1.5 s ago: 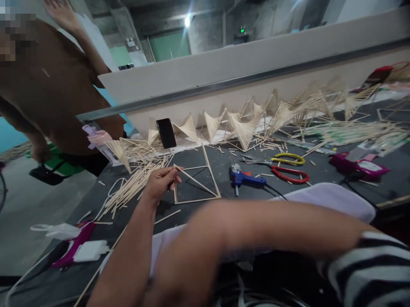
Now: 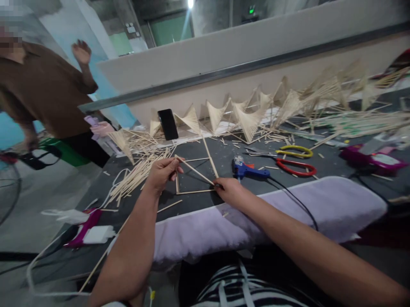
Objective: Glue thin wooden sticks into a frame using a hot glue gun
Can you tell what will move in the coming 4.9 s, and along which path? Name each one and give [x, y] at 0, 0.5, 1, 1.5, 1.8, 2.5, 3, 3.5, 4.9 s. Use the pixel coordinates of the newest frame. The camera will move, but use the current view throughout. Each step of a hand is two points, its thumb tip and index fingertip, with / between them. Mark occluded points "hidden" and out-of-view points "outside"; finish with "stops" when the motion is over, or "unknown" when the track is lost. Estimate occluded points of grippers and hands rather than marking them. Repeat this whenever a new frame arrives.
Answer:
right hand: [219, 187]/[214, 186] [220, 187]/[215, 186] [220, 186]/[214, 185] [222, 187]/[214, 186] [226, 181]/[220, 176] [221, 184]/[220, 184] [222, 183]/[220, 180] [222, 183]/[220, 182] [223, 188]/[222, 185]

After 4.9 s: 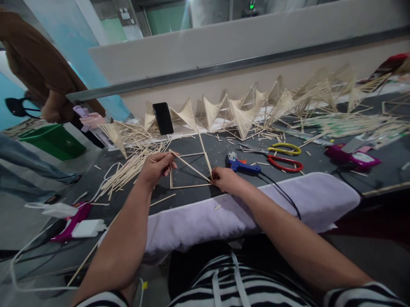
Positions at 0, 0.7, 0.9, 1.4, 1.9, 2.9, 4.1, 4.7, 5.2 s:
blue hot glue gun: [240, 165] [240, 165] [240, 165] [240, 165] [240, 165] [244, 162] [231, 185] stops
right hand: [213, 183]/[212, 180] [214, 182]/[211, 179] [216, 183]/[213, 181] [209, 183]/[211, 176] [210, 183]/[212, 176] [246, 172]/[240, 164] [230, 192]/[236, 190] stops

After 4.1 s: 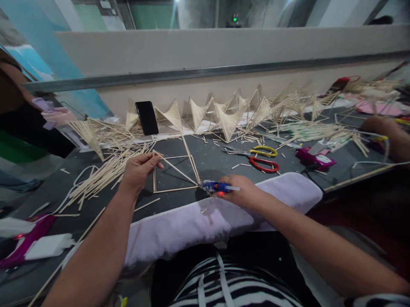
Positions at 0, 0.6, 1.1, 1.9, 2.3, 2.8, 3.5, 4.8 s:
blue hot glue gun: [217, 187] [219, 187] [219, 187] [219, 186] [218, 188] [221, 189] [230, 171] [232, 171]
right hand: [216, 194]/[221, 192] [218, 195]/[222, 191] [216, 195]/[222, 191] [216, 194]/[221, 191] [216, 195]/[221, 193] [219, 196]/[224, 193] [232, 172]/[230, 166] [201, 181]/[193, 177]

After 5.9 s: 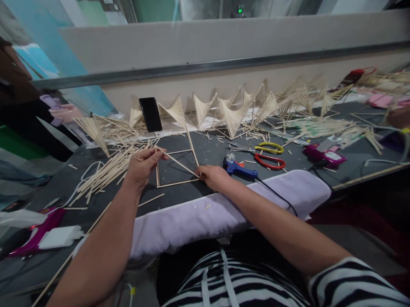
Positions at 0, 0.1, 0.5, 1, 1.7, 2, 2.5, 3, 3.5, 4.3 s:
right hand: [202, 178]/[197, 175] [202, 178]/[197, 176] [202, 178]/[197, 176] [202, 178]/[197, 176] [203, 179]/[197, 164] stops

